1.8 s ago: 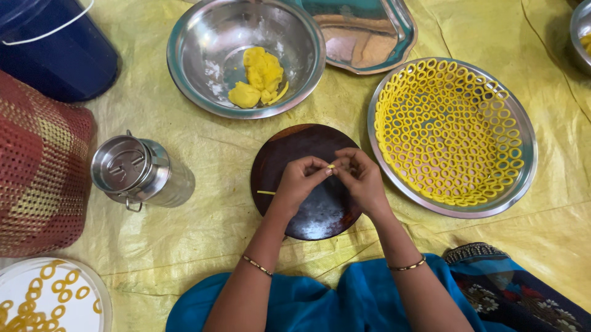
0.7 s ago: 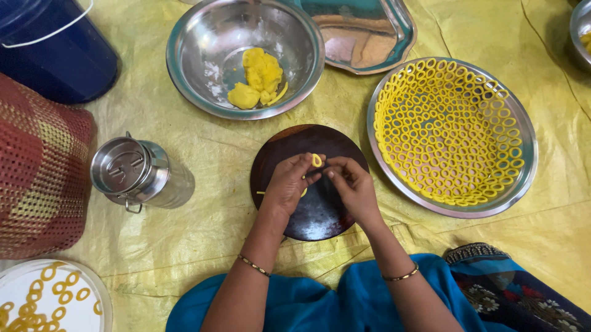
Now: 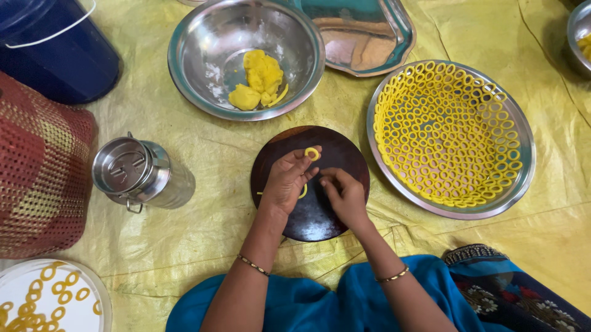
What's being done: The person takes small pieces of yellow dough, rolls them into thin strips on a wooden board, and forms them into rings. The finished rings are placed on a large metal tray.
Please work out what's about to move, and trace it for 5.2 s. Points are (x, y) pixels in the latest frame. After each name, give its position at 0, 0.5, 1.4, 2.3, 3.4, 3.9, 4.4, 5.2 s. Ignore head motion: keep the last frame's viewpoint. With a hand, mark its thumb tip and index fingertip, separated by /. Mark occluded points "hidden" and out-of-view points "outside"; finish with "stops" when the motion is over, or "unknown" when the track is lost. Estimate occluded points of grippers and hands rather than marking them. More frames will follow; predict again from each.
yellow dough strip: (304, 194) (303, 195) (302, 194) (300, 194) (300, 194) (281, 195) (269, 194) (301, 195)
yellow dough ring: (312, 154) (310, 156) (309, 154) (306, 157) (316, 163) (334, 168) (390, 170) (395, 173)
left hand: (309, 158)/(313, 153) (302, 153)/(310, 156) (309, 159)/(311, 152) (299, 155)/(305, 157) (302, 154)/(315, 163) (325, 170)/(328, 171) (312, 164)/(315, 165) (296, 155)/(299, 155)
right hand: (324, 183)/(323, 175) (314, 198)/(317, 182) (313, 197)/(316, 183) (312, 197)/(315, 182) (326, 179)/(328, 173) (336, 174)/(335, 169) (389, 168)/(396, 165) (387, 172)/(393, 168)

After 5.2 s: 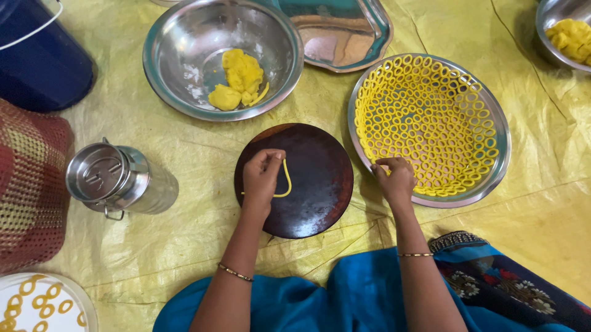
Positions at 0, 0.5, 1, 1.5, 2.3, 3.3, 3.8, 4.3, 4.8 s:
yellow dough strip: (287, 193) (287, 193) (294, 197) (294, 207) (304, 181) (300, 167) (306, 171) (292, 186) (289, 197)
left hand: (280, 154)/(284, 153) (253, 154)/(260, 163) (265, 159)/(268, 161) (273, 170)/(275, 172) (309, 188)/(305, 181) (298, 172)/(303, 172) (304, 176)/(304, 175) (297, 173)/(305, 178) (302, 180)/(304, 185)
right hand: (373, 166)/(378, 162) (310, 167)/(301, 157) (311, 162)/(303, 159) (316, 180)/(312, 175) (333, 171)/(331, 167) (319, 175)/(317, 166) (311, 175)/(315, 159) (318, 169)/(313, 160) (306, 184)/(302, 177)

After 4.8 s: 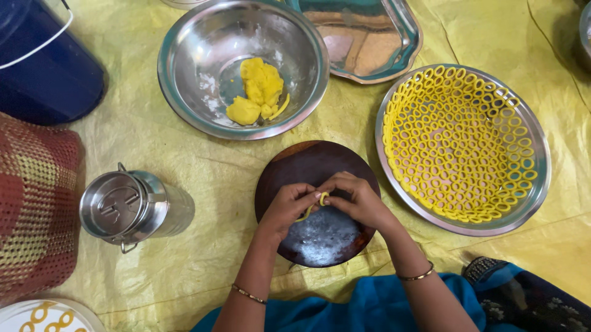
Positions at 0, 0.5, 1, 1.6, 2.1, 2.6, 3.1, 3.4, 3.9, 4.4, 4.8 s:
yellow dough strip: (307, 213) (305, 216) (307, 215) (303, 194) (302, 201) (301, 208) (299, 214) (299, 213) (300, 211) (297, 208) (295, 201)
yellow dough ring: (324, 198) (325, 203) (328, 200) (332, 190) (334, 192) (328, 186) (326, 189) (320, 187) (310, 176) (306, 174) (298, 171)
left hand: (320, 195)/(322, 200) (321, 198)/(322, 202) (322, 196)/(324, 201) (323, 188)/(324, 169) (331, 192)/(334, 181) (318, 182)/(325, 179) (318, 186)/(325, 189) (314, 182)/(318, 187) (305, 178)/(310, 176) (299, 174)/(303, 175) (299, 175)/(300, 168)
right hand: (326, 201)/(321, 193) (327, 203)/(324, 198) (329, 202)/(326, 197) (336, 189)/(335, 170) (341, 184)/(335, 169) (336, 184)/(337, 164) (330, 185)/(330, 163) (328, 182)/(329, 163) (328, 192)/(328, 181) (324, 189)/(324, 177) (318, 181)/(320, 168)

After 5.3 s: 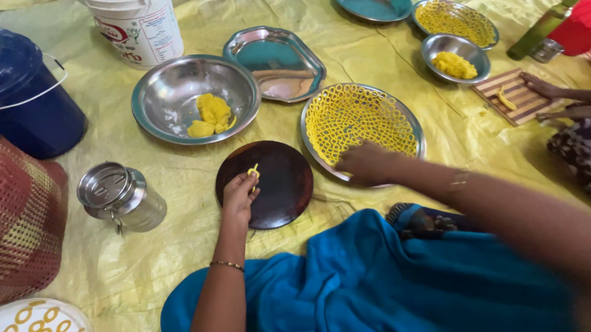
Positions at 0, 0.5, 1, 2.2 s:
left hand: (256, 168)/(256, 169) (252, 154)/(251, 155) (239, 161)/(244, 161) (260, 174)/(261, 182)
right hand: (349, 185)/(337, 171) (417, 240)/(396, 225) (347, 275)/(329, 264) (315, 268)/(312, 260)

